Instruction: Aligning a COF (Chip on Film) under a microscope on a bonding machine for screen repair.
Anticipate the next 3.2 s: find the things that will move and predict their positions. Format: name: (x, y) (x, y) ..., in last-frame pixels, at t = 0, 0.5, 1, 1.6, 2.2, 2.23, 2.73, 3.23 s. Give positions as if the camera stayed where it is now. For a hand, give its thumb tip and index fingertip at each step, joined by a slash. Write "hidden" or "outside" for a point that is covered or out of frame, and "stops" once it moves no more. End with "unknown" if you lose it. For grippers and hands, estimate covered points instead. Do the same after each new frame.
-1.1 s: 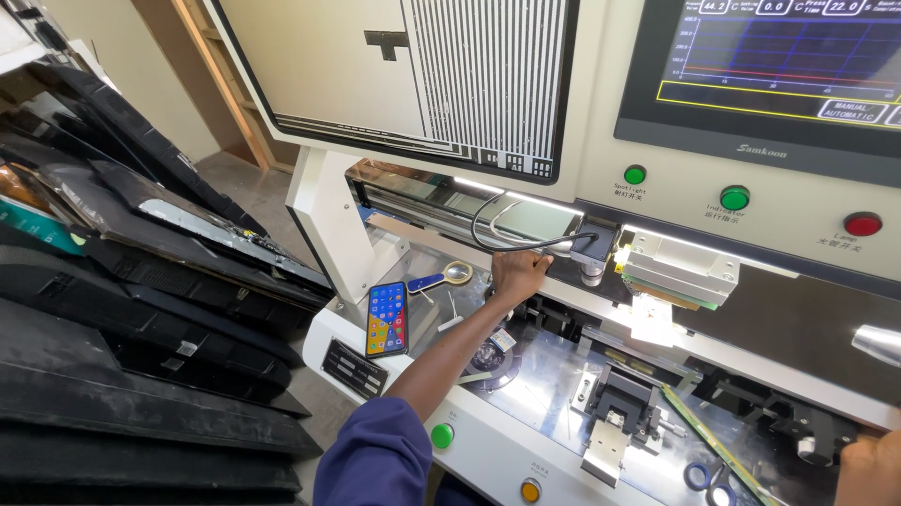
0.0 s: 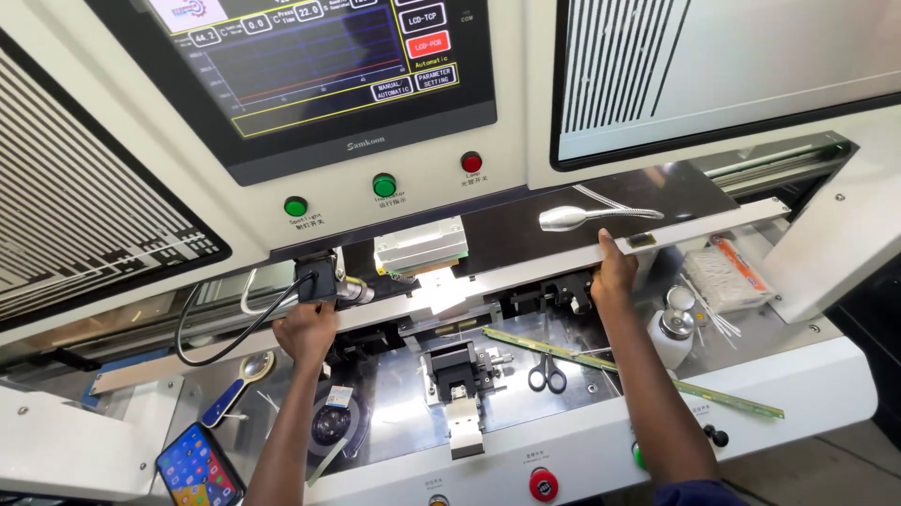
left hand: (323, 301)/(324, 329) (326, 296)/(325, 327) (327, 294)/(325, 325) (327, 294)/(325, 323) (328, 297)/(326, 326) (328, 297)/(326, 326) (327, 296)/(326, 322) (330, 298)/(334, 307)

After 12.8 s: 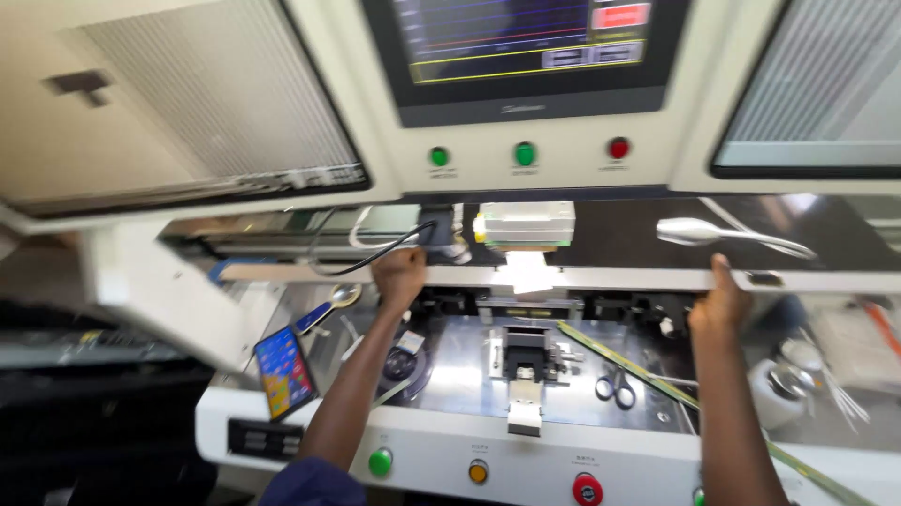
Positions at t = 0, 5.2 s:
left hand: (419, 247)/(420, 262) (413, 255)/(411, 281)

